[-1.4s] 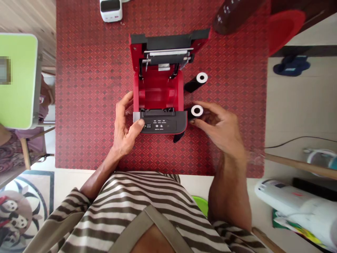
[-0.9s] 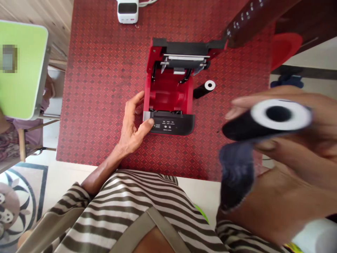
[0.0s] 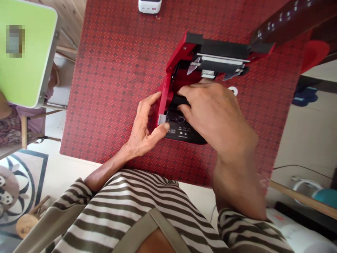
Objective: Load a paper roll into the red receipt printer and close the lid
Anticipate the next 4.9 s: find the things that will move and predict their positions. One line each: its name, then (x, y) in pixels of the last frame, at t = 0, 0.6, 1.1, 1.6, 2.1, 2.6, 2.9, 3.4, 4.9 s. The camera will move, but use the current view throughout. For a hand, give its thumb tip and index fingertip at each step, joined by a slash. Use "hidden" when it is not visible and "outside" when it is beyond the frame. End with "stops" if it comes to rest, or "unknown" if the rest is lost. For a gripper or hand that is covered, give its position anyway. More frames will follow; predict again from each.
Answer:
red and black receipt printer: (178, 88) (178, 88) (178, 88) (178, 88) (178, 88) (178, 88) (188, 102) (188, 102) (186, 104)
black paper roll with white core: (179, 102) (182, 102) (185, 103) (184, 103) (183, 104) (186, 104) stops
left hand: (166, 130)/(161, 94) (168, 128)/(162, 94) (184, 140)/(188, 112) (175, 124)/(188, 127) (175, 127)/(188, 130) (170, 127)/(191, 134) (170, 126)/(190, 133) (173, 129)/(190, 132) (159, 120)/(160, 99)
right hand: (186, 102)/(175, 106) (187, 120)/(167, 116) (198, 120)/(179, 126) (200, 132)/(185, 127) (202, 137)/(189, 129) (288, 66)/outside (260, 81)/(216, 73) (201, 126)/(191, 114) (206, 143)/(203, 126)

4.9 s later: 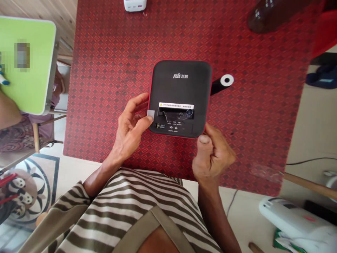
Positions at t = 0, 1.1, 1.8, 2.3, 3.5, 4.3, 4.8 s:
red and black receipt printer: (179, 98) (174, 82) stops
black paper roll with white core: (172, 98) (172, 98) (172, 96) (176, 96) (212, 117) stops
black paper roll with white core: (222, 84) (222, 84) (222, 84) (222, 84) (222, 84) (191, 92) (176, 96)
left hand: (151, 117)/(150, 96) (149, 115)/(149, 97) (156, 122)/(150, 96) (154, 121)/(149, 95) (150, 120)/(148, 94) (152, 121)/(148, 94) (154, 121)/(150, 95)
right hand: (200, 137)/(196, 119) (194, 114)/(187, 102) (174, 98)/(165, 100) (179, 102)/(168, 94) (235, 108)/(238, 99) unknown

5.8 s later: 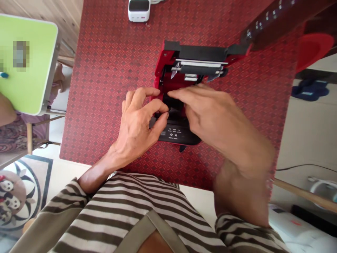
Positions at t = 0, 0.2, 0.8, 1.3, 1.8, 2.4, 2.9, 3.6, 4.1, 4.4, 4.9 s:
red and black receipt printer: (176, 88) (176, 88) (176, 88) (176, 103) (178, 104) (178, 104) (177, 105) (179, 106) (178, 106) (177, 104) (178, 103)
left hand: (159, 112)/(164, 113) (165, 113)/(171, 113) (174, 127)/(175, 130) (170, 127)/(174, 132) (169, 127)/(174, 130) (161, 108)/(148, 78) (160, 109)/(154, 82) (149, 120)/(151, 101) (154, 118)/(150, 102) (153, 119)/(149, 101) (152, 123)/(148, 101)
right hand: (183, 105)/(161, 106) (183, 114)/(162, 113) (185, 130)/(177, 131) (216, 78)/(223, 26) (197, 126)/(182, 117) (191, 131)/(180, 120) (191, 133)/(179, 120) (191, 142)/(206, 126) (193, 143)/(216, 129) (195, 142)/(214, 128) (170, 105)/(162, 102)

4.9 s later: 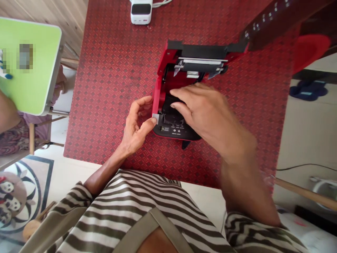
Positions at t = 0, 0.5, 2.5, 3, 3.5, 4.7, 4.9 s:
black paper roll with white core: (211, 122) (211, 122) (211, 122) (211, 122) (201, 113) (171, 101) (174, 101)
black paper roll with white core: (173, 101) (173, 99) (218, 91) stops
right hand: (173, 103)/(165, 101) (174, 102)/(166, 101) (220, 121)/(224, 111) (200, 128)/(201, 116) (197, 118)/(193, 105) (178, 99)/(172, 106) (181, 101)/(171, 107)

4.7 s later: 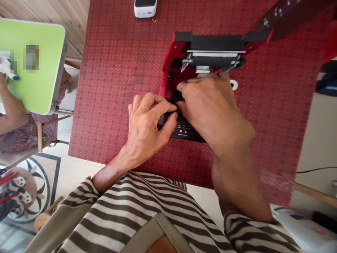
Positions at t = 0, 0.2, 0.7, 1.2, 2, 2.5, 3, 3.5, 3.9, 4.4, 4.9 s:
red and black receipt printer: (182, 83) (182, 83) (182, 83) (182, 83) (189, 100) (188, 101) (188, 102) (188, 103) (189, 102) (189, 103) (187, 100)
left hand: (169, 111)/(173, 112) (170, 111)/(174, 111) (178, 117)/(186, 116) (176, 123)/(189, 126) (176, 125)/(192, 128) (170, 106)/(155, 77) (165, 107)/(154, 83) (164, 120)/(159, 101) (162, 119)/(160, 102) (158, 117)/(158, 102) (159, 116)/(156, 101)
right hand: (184, 97)/(178, 105) (188, 99)/(176, 106) (195, 113)/(180, 125) unknown

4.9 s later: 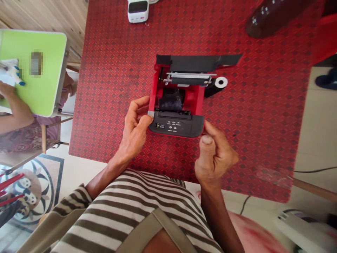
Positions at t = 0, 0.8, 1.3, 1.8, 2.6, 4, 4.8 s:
red and black receipt printer: (177, 98) (174, 90) stops
black paper roll with white core: (172, 99) (168, 96) (171, 93) (242, 107) (212, 114) (212, 114) hidden
black paper roll with white core: (216, 85) (216, 85) (216, 85) (216, 85) (216, 85) (183, 100) (171, 98)
left hand: (152, 115)/(150, 101) (153, 117)/(149, 99) (153, 116)/(150, 99) (153, 117)/(151, 99) (152, 117)/(151, 98) (169, 132)/(180, 125) (178, 132)/(173, 118)
right hand: (203, 137)/(198, 120) (171, 90)/(162, 93) (176, 94)/(165, 94) (224, 109)/(237, 101) (224, 102)/(237, 87) (183, 108)/(176, 100) (173, 99)/(171, 105)

